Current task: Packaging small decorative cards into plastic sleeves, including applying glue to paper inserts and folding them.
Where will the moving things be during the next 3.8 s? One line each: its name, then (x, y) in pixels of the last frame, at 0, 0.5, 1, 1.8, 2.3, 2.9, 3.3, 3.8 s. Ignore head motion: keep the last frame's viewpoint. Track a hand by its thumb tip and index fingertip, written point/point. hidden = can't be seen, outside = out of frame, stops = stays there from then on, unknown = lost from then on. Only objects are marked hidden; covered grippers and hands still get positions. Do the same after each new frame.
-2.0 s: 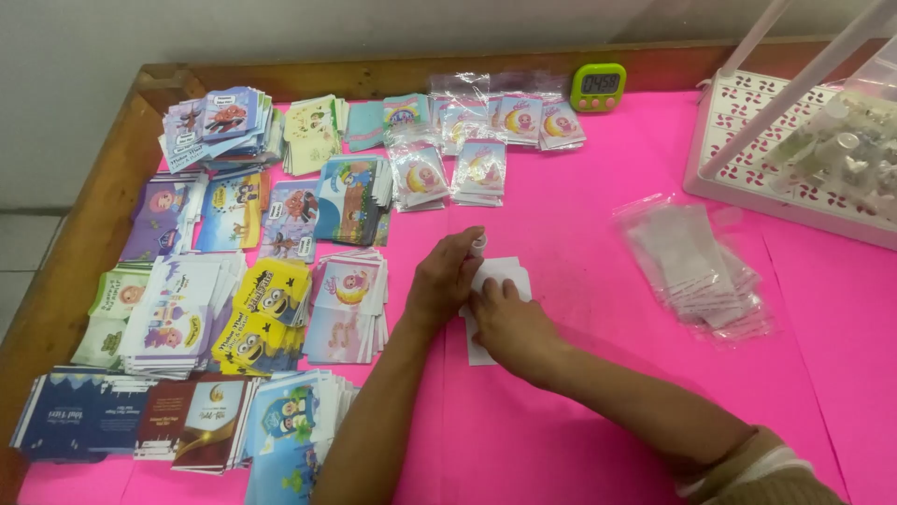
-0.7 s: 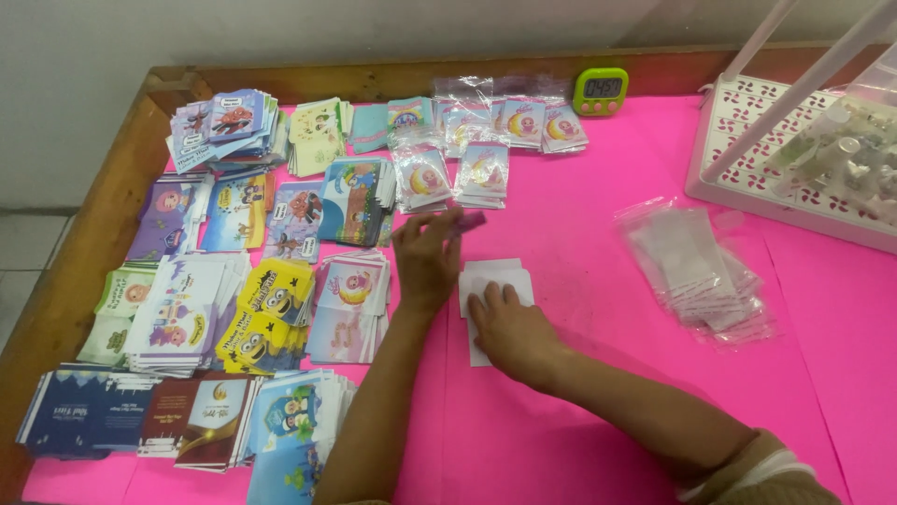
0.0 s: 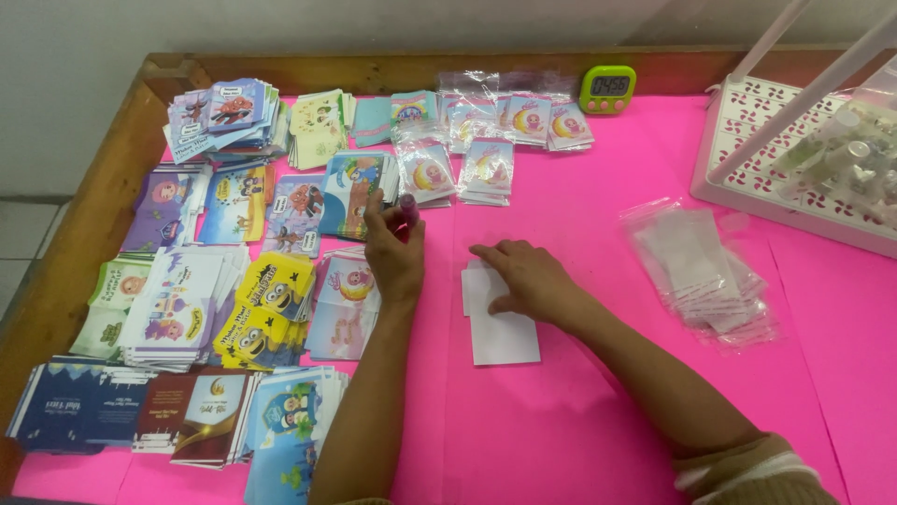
pink moon-print card: (502, 313) (494, 297) (501, 288) stops
left hand: (420, 222)/(377, 190) (445, 236)/(449, 232) (465, 252)/(471, 242) (473, 254)/(479, 239) (475, 274)/(487, 235) (477, 266)/(485, 245) stops
right hand: (495, 311)/(477, 250) (501, 255)/(495, 242) (511, 245)/(510, 234) (511, 243)/(506, 230) (510, 242)/(503, 230) (504, 249)/(498, 244) (523, 249)/(518, 238) (511, 254)/(498, 252)

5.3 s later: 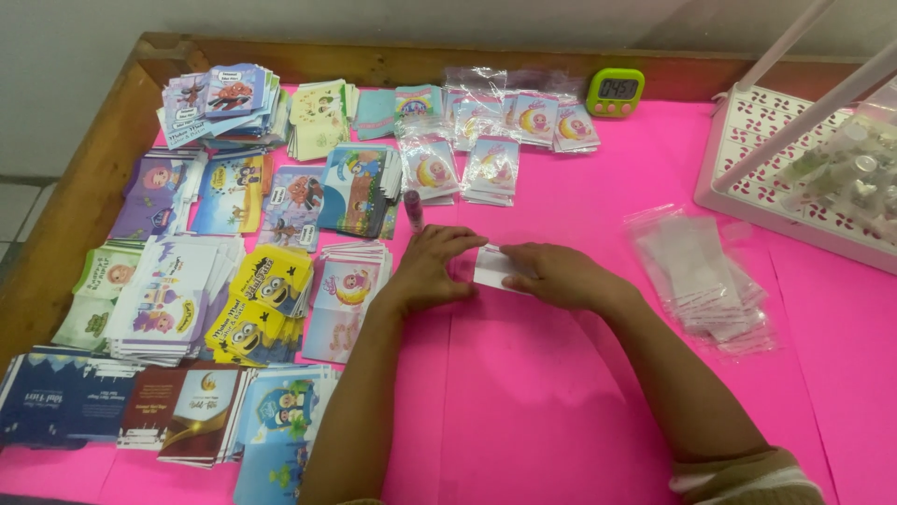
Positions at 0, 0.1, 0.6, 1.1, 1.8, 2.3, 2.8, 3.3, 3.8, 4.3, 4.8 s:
pink moon-print card: (502, 269) (505, 275) (505, 266) (502, 265) (507, 265) (506, 265) (504, 270) (508, 237) (493, 233) (489, 242) (486, 245)
clear plastic sleeve: hidden hidden hidden hidden hidden hidden hidden hidden hidden (598, 216) (556, 206)
clear plastic sleeve: hidden hidden hidden hidden hidden hidden hidden hidden (669, 250) (646, 244) (629, 244)
left hand: (473, 290)/(487, 243) (480, 284)/(486, 242) (477, 271)/(482, 228) (498, 280)/(485, 224) (482, 264)/(485, 235) (485, 258)/(481, 240) (479, 263)/(482, 233) (480, 239)/(480, 215) (476, 251)/(489, 238) (471, 255)/(487, 251) (474, 257)/(488, 254)
right hand: (507, 280)/(503, 252) (513, 267)/(502, 244) (528, 286)/(507, 229) (515, 280)/(507, 232) (519, 291)/(519, 244) (521, 291)/(519, 248) (520, 293)/(515, 240) (522, 227)/(530, 230) (537, 232)/(559, 194) (530, 232)/(552, 210) (528, 251)/(521, 240)

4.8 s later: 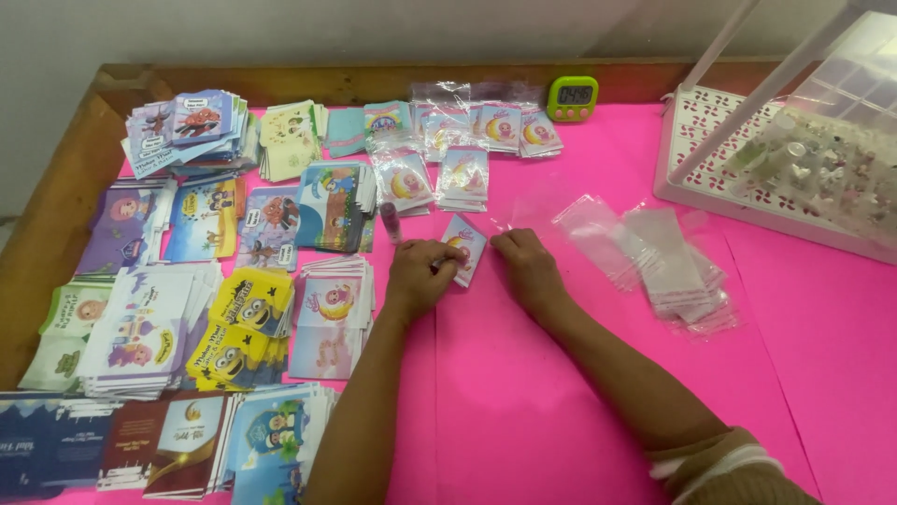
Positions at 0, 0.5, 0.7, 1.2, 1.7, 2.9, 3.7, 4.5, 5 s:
clear plastic sleeve: (524, 208) (497, 236) (494, 266) (481, 301) (485, 306) (500, 298) (502, 304) (509, 312) (511, 317)
left hand: (450, 262)/(464, 259) (453, 261)/(460, 259) (461, 255)/(457, 259) (459, 260)/(455, 261) (470, 275)/(466, 273) (454, 259)/(450, 271) (445, 254)/(449, 229) (465, 261)/(465, 240) (455, 252)/(455, 236)
right hand: (502, 253)/(494, 243) (520, 262)/(499, 242) (522, 283)/(499, 266) (517, 290)/(491, 281) (493, 268)/(503, 232) (506, 265)/(496, 261) (496, 276)/(499, 266) (495, 276)/(492, 270) (491, 284)/(488, 278)

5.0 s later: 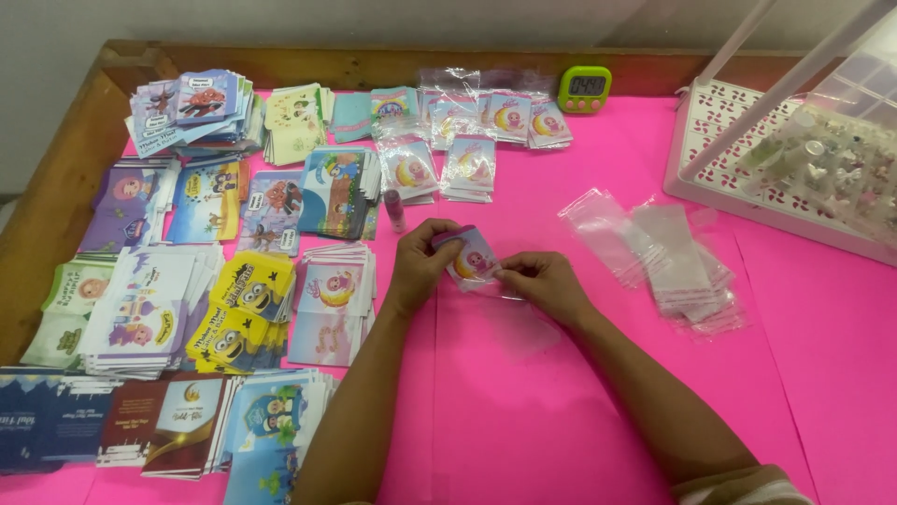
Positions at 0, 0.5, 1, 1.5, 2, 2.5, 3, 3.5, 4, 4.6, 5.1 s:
pink moon-print card: (469, 257) (467, 248) (470, 247) (474, 258) (480, 262) (489, 275) (498, 268) (501, 272) (497, 270) (499, 275) (499, 290)
clear plastic sleeve: (514, 311) (513, 308) (511, 306) (515, 306) (512, 301) (509, 301) (521, 294) (513, 289) (502, 288) stops
left hand: (460, 243)/(460, 227) (447, 240)/(448, 212) (448, 235)/(443, 209) (457, 244)/(455, 214) (464, 246)/(470, 214) (473, 258)/(481, 218) (476, 250)/(486, 229) (495, 271)/(493, 235) (482, 261)/(477, 231) (478, 250)/(480, 243) (481, 248)/(485, 249)
right hand: (495, 277)/(493, 270) (501, 273)/(500, 264) (494, 275)/(497, 265) (498, 270)/(500, 257) (505, 266)/(506, 252) (500, 268)/(503, 244) (512, 277)/(518, 224) (514, 267)/(521, 219) (508, 279)/(512, 224) (509, 279)/(512, 221) (507, 277)/(503, 245)

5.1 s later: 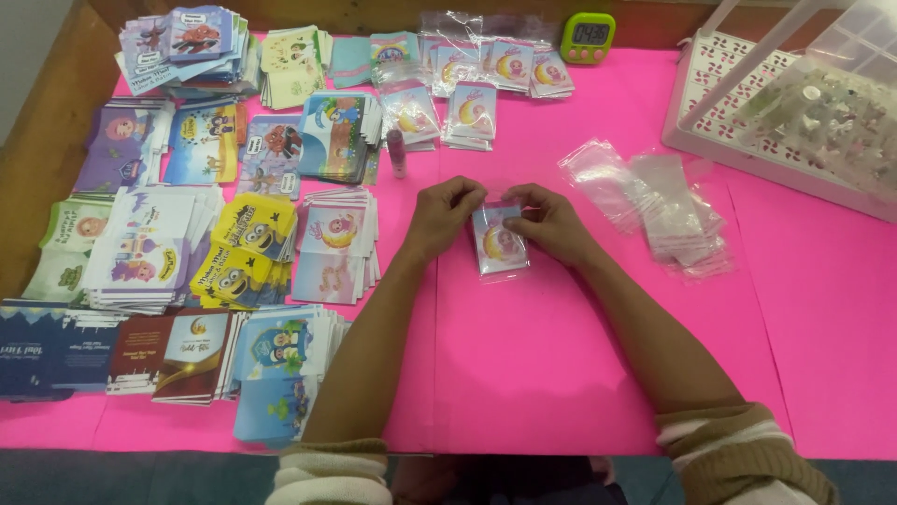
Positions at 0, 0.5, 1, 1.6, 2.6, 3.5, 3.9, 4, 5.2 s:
pink moon-print card: (499, 237) (501, 242) (502, 232) (508, 217) (536, 171) (518, 128) stops
clear plastic sleeve: (500, 238) (501, 233) (502, 224) (509, 208) (539, 162) (519, 122) stops
left hand: (482, 193)/(486, 195) (491, 207)/(492, 191) (492, 199)/(489, 190) (494, 206)/(486, 163) (479, 201)/(480, 167) (476, 199)/(482, 179) (473, 198)/(482, 186) (471, 198)/(482, 191) (365, 202)/(371, 200)
right hand: (507, 225)/(504, 193) (506, 223)/(508, 203) (509, 231)/(511, 180) (511, 216)/(522, 165) (535, 185)/(534, 187) (522, 152)/(521, 144) (517, 160)/(514, 152) (518, 160)/(514, 151) (513, 184)/(512, 181)

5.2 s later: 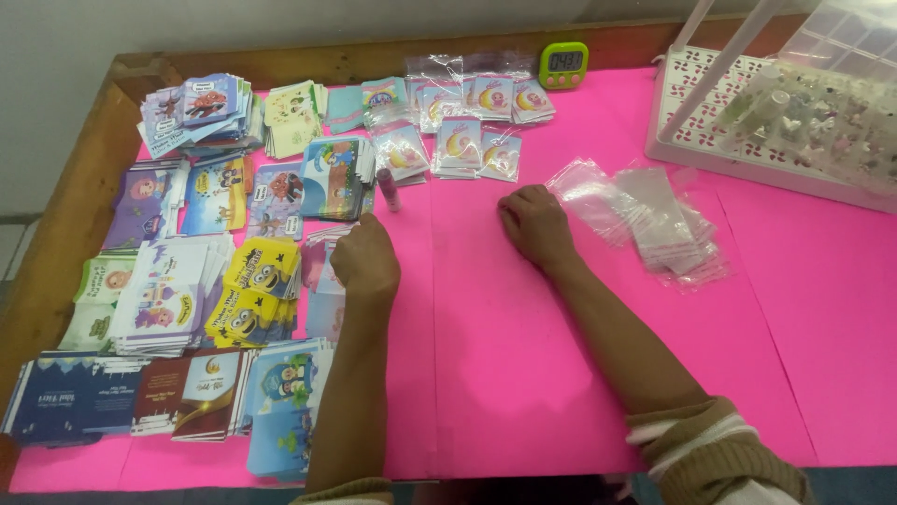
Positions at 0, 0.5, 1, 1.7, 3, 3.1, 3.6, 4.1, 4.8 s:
purple glue stick: (388, 191) (388, 191) (388, 191) (388, 191) (395, 192) (395, 193) (419, 194) (449, 213) (462, 208)
pink moon-print card: (327, 285) (326, 285) (328, 284) (436, 256) (475, 243) (474, 244) (487, 249) (491, 255) (493, 256)
left hand: (365, 240)/(370, 238) (367, 238)/(371, 235) (367, 239)/(370, 235) (444, 235)/(438, 215) (403, 200)/(390, 190) (407, 204)/(391, 193) (418, 200)/(410, 190) (454, 216)/(444, 193) (462, 215)/(462, 188)
right hand: (504, 210)/(503, 207) (505, 233)/(505, 228) (509, 230)/(507, 226) (511, 220)/(510, 216) (454, 271)/(451, 241) (454, 273)/(448, 241) (458, 266)/(462, 244) (460, 281)/(462, 252) (462, 292)/(460, 262)

